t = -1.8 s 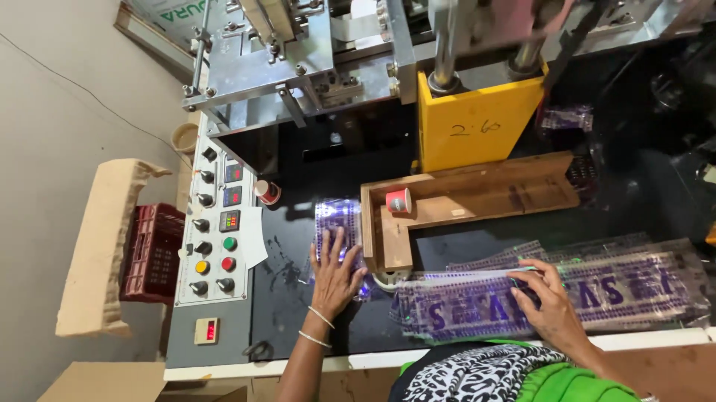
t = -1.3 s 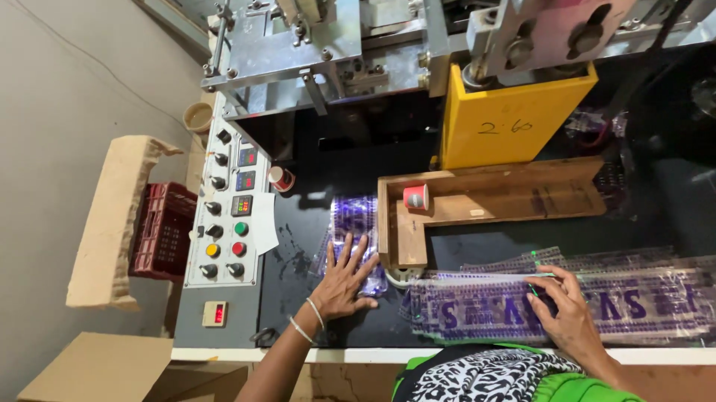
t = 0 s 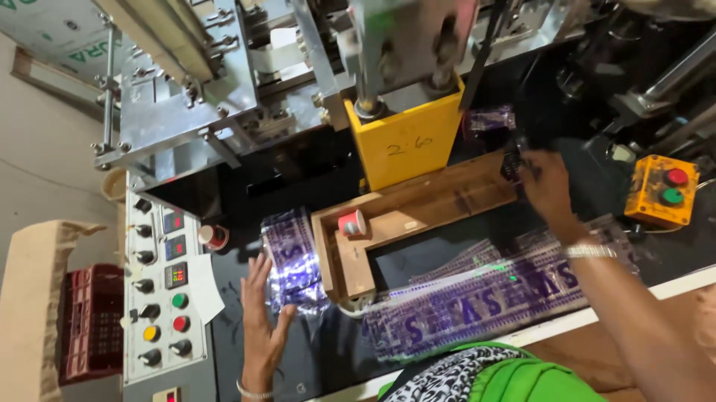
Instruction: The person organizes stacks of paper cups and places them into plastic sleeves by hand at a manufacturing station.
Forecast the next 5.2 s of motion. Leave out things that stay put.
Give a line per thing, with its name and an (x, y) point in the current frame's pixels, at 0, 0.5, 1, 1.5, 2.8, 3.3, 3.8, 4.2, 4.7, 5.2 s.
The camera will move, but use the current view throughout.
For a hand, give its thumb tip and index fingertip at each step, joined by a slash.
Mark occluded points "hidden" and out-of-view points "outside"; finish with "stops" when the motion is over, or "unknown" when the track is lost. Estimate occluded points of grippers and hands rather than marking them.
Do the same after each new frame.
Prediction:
black keypad mobile phone: (514, 163) (496, 161) (539, 209) (316, 302) (296, 265) stops
small folded purple plastic wrapper: (489, 119) (489, 119) (536, 171) (290, 266) (289, 230) (289, 230) (289, 230) (289, 230) hidden hidden
left hand: (298, 302)/(272, 262) (339, 299)/(330, 279) (406, 290)/(401, 270) (309, 305)/(304, 290) (164, 194)/(150, 186) (35, 17)/(109, 54) (27, 3)/(115, 26) (1, 9)/(105, 31) outside/(128, 24) (25, 1)/(94, 27)
right hand: (519, 169)/(523, 158) (483, 137)/(500, 131) (529, 223)/(520, 209) (320, 292)/(317, 276) (469, 261)/(466, 248) (461, 243)/(461, 226) (451, 233)/(446, 221) (445, 230)/(436, 224) (456, 248)/(451, 235) (487, 229)/(488, 215)

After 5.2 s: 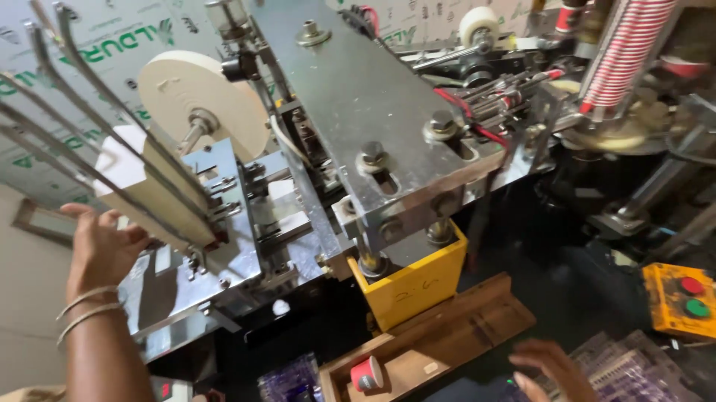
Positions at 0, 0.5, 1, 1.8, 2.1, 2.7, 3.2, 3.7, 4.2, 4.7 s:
long stack of red paper cups: (626, 50) (673, 2) (628, 149) (558, 377) (455, 360) (420, 368) (413, 372) (386, 382) (387, 383) (390, 396)
medium stack of red paper cups: hidden hidden hidden hidden hidden hidden hidden (474, 344) (484, 339) (529, 336)
left hand: (63, 200)/(120, 204) (63, 252)/(70, 241) (230, 329)/(195, 317) outside/(470, 380) outside/(407, 366) outside/(387, 381) outside/(415, 372) outside/(428, 362) (420, 395)/(429, 363) (433, 391)/(443, 385)
right hand: (519, 374)/(517, 357) (603, 44)/outside (620, 14)/outside (582, 349)/(597, 319) (518, 324)/(515, 320) (475, 361)/(482, 316) (454, 379)/(447, 337) (471, 358)/(462, 324) (444, 361)/(440, 354) (478, 368)/(467, 372)

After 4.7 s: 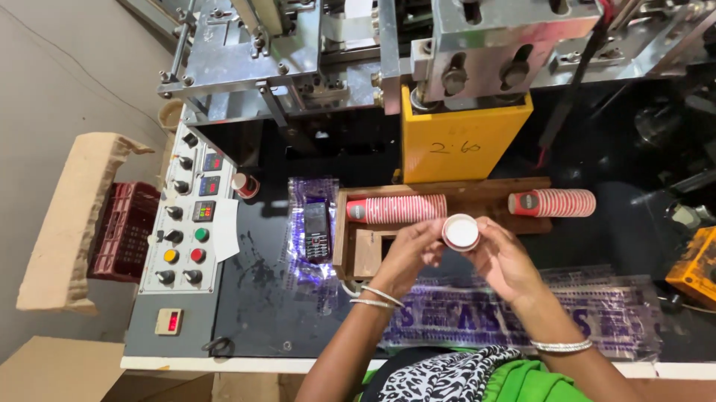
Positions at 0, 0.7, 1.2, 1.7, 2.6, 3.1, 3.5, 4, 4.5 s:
long stack of red paper cups: (397, 209) (397, 209) (397, 209) (397, 209) (397, 209) (397, 209) (397, 209) (397, 209) (413, 209)
medium stack of red paper cups: (552, 203) (552, 203) (552, 203) (552, 203) (552, 203) (552, 203) (552, 203) (550, 202) (474, 208)
single red paper cup: (461, 232) (456, 246) (446, 262) (460, 261) (454, 247) (467, 247) (472, 270) (594, 204) hidden
left hand: (437, 221)/(447, 224) (434, 241)/(439, 249) (435, 236)/(442, 252) (441, 247)/(445, 256) (449, 259)/(450, 253) (441, 252)/(454, 237) (460, 253)/(469, 256) (507, 227)/(506, 206) (428, 247)/(431, 239)
right hand: (486, 223)/(474, 224) (464, 252)/(454, 236) (462, 258)/(450, 239) (460, 259)/(471, 234) (461, 274)/(466, 232) (477, 261)/(477, 239) (503, 256)/(495, 246) (601, 198)/(595, 202) (501, 209)/(492, 208)

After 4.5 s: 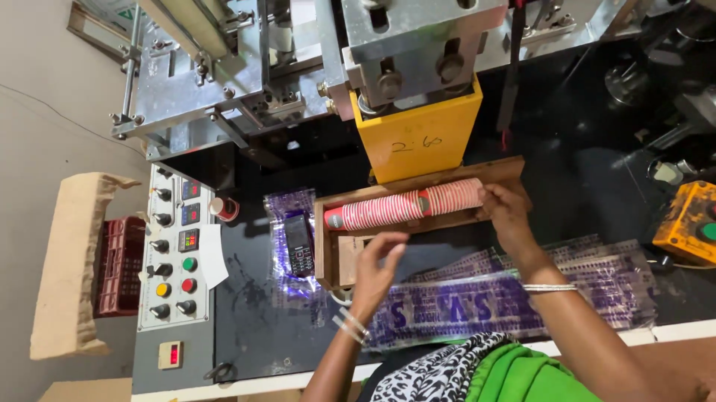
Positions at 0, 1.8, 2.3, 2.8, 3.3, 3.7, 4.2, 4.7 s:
long stack of red paper cups: (386, 209) (402, 197) (402, 197) (416, 199) (413, 197) (404, 200) (410, 206) (410, 206)
short stack of red paper cups: hidden hidden (534, 161) (491, 185) (552, 200) (446, 252) (423, 246) (423, 246)
left hand: (406, 245)/(408, 236) (397, 267)/(396, 252) (413, 251)/(416, 239) (456, 212)/(483, 189) (457, 222)/(476, 188) (444, 273)/(452, 226) (354, 222)/(336, 212) (355, 216)/(350, 211)

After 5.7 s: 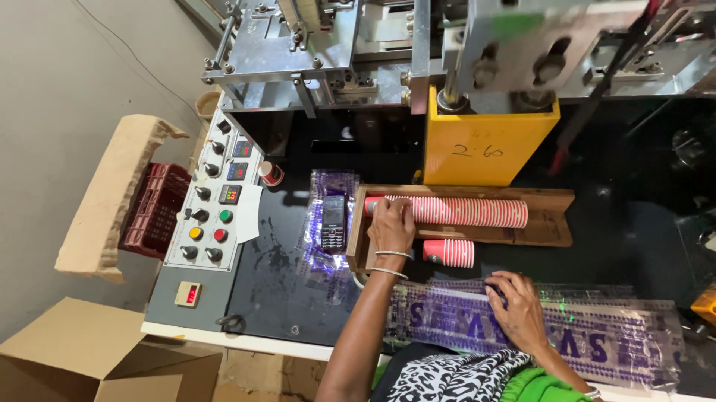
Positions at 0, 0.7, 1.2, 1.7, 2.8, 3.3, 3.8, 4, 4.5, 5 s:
left hand: (408, 208)/(407, 203) (424, 208)/(418, 204) (436, 208)/(429, 203) (445, 208)/(440, 203) (463, 210)/(463, 205) (470, 219)/(468, 206) (483, 210)/(482, 206) (490, 211)/(479, 205) (492, 210)/(497, 204) (500, 209)/(492, 205)
right hand: (490, 292)/(491, 282) (488, 242)/(492, 220) (489, 246)/(494, 220) (489, 245)/(493, 221) (488, 245)/(491, 220) (487, 245)/(491, 219) (489, 247)/(492, 220) (491, 248)/(493, 218) (494, 243)/(495, 226) (504, 240)/(506, 222)

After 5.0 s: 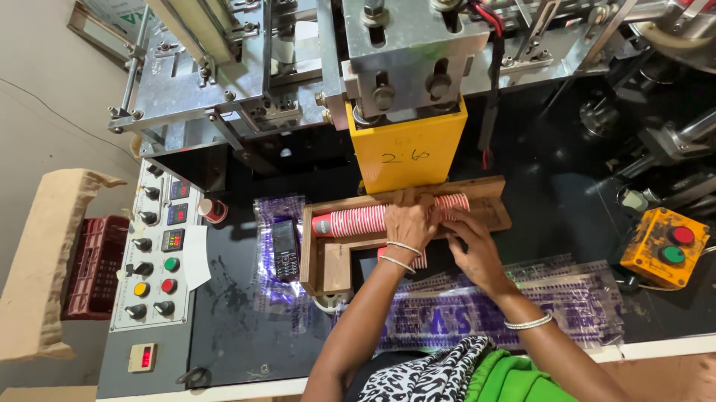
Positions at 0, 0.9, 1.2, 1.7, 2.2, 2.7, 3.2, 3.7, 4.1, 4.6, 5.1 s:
long stack of red paper cups: (390, 217) (393, 212) (391, 213) (392, 213) (388, 220) (388, 220) (388, 220) (388, 220) (388, 220) (417, 249) (470, 338)
long purple-printed plastic sleeve: (475, 310) (475, 310) (475, 310) (475, 310) (480, 313) (501, 327) (471, 319) (464, 336) (431, 279) (377, 281) (398, 275)
left hand: (439, 209)/(430, 206) (454, 204)/(449, 196) (457, 202)/(448, 200) (456, 226)/(450, 216) (423, 341)/(418, 297) (490, 310)/(480, 300) (463, 300)/(461, 290) (457, 300)/(456, 299) (388, 262)/(382, 264) (344, 222)/(340, 226) (374, 194)/(367, 197)
right hand: (448, 237)/(446, 220) (468, 229)/(463, 216) (475, 219)/(477, 201) (466, 230)/(471, 207) (561, 322)/(569, 303) (503, 330)/(523, 293) (471, 310)/(481, 318) (474, 312)/(470, 292) (460, 288)/(455, 286) (457, 261)/(438, 261) (469, 258)/(434, 255)

